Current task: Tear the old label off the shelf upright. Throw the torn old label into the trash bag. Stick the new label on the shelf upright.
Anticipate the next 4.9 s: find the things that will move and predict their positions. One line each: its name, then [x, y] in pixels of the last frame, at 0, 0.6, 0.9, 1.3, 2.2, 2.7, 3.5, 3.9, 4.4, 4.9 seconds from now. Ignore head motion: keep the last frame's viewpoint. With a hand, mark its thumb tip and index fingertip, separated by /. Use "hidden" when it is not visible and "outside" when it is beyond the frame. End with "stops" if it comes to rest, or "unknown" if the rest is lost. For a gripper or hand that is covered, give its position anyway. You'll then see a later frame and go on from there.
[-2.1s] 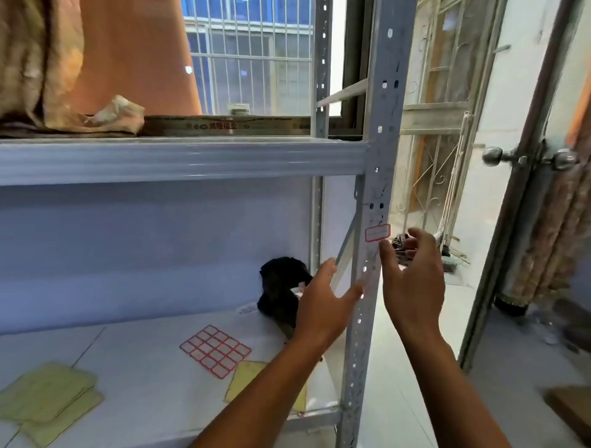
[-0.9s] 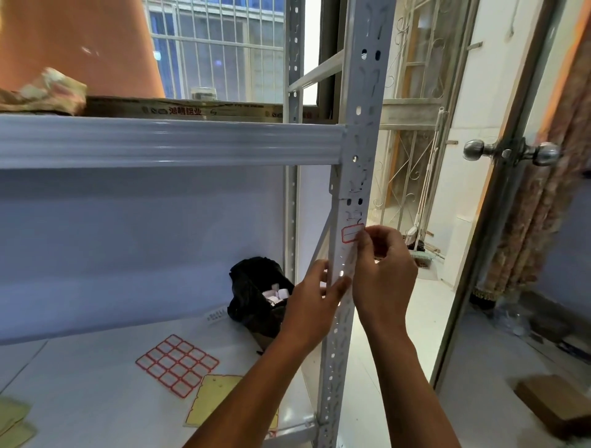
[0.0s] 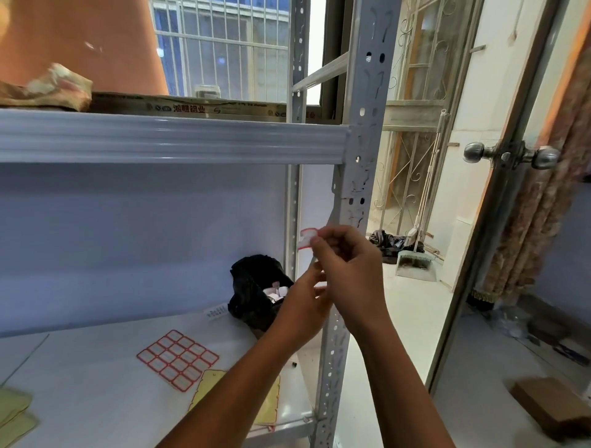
old red-bordered white label: [308, 237] [251, 277] [248, 294] [272, 280] [273, 290] hidden hidden hidden hidden hidden
left hand: [337, 280]/[336, 271] [247, 279]/[250, 273] [249, 294]/[245, 295] [225, 300]/[232, 290] [232, 305]/[251, 283] [250, 266]/[254, 260] [335, 279]/[330, 256] stops
right hand: [317, 239]/[317, 233] [256, 272]/[250, 268] [249, 290]/[255, 284] [275, 278]/[274, 280] [278, 284]/[271, 284] [259, 260]/[259, 257] [340, 234]/[357, 216] [342, 235]/[359, 220] [342, 233]/[357, 226] [347, 231]/[355, 228]

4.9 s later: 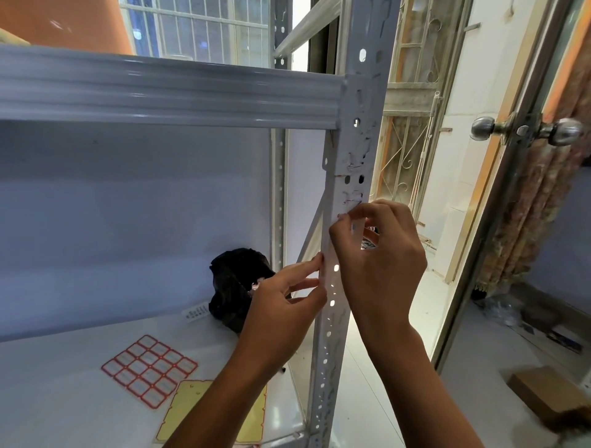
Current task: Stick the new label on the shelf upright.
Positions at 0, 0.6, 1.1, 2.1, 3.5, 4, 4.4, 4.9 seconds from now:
right hand: [342, 218]/[352, 214] [350, 219]/[361, 213] [342, 226]/[352, 217] [341, 229]/[353, 218] [351, 223]/[355, 213] [358, 213]/[364, 207] [343, 213]/[362, 207] [336, 209]/[362, 208]

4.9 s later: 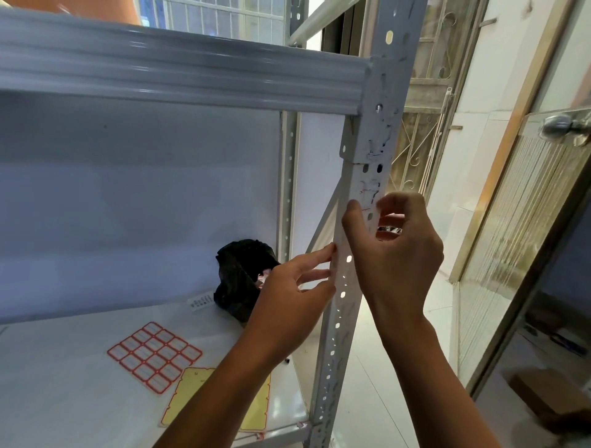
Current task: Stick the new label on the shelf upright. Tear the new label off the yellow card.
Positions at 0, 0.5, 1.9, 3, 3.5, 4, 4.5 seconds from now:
yellow backing card: [199, 394] [199, 394] [199, 394] [199, 394] [199, 394] [213, 396] [217, 398]
left hand: [336, 271]/[337, 240] [337, 270]/[338, 240] [338, 270]/[339, 239] [215, 260]/[229, 246] [215, 256]/[229, 245] [225, 283]/[237, 277] [224, 334]/[233, 320]
right hand: [353, 198]/[379, 198] [369, 205]/[378, 204] [384, 206]/[384, 205] [266, 269]/[261, 263] [259, 284]/[262, 268] [221, 384]/[239, 350] [225, 386]/[236, 367]

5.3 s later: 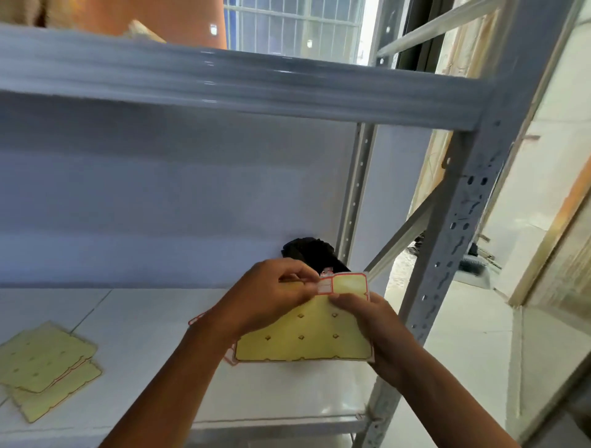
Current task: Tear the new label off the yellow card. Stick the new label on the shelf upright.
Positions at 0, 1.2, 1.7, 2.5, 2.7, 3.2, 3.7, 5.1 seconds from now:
new red-bordered white label: [322, 285] hidden [339, 210] [286, 207] [297, 222] [320, 229] [357, 233] [530, 235]
yellow backing card: [304, 323] [335, 306] [328, 316] [306, 326] [305, 361] [313, 381] stops
left hand: [318, 281]/[321, 277] [348, 252]/[349, 235] [334, 240]/[327, 237] [272, 210]/[277, 207] [283, 218]/[289, 217] [302, 223]/[304, 222] [345, 256]/[334, 243] [456, 253]/[436, 226]
right hand: [332, 299]/[329, 292] [362, 245]/[381, 224] [354, 252]/[368, 223] [338, 327]/[338, 325] [333, 358]/[334, 357] [329, 263]/[317, 281] [342, 239]/[331, 245] [481, 238]/[486, 240]

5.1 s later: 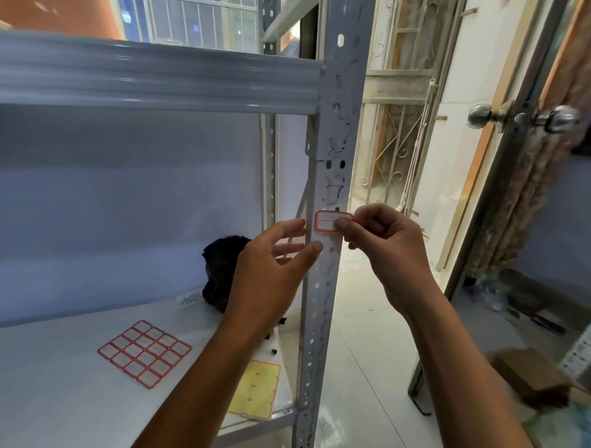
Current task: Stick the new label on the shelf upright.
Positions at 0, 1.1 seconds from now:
left hand: [320, 241]/[307, 216] [328, 216]/[308, 218]

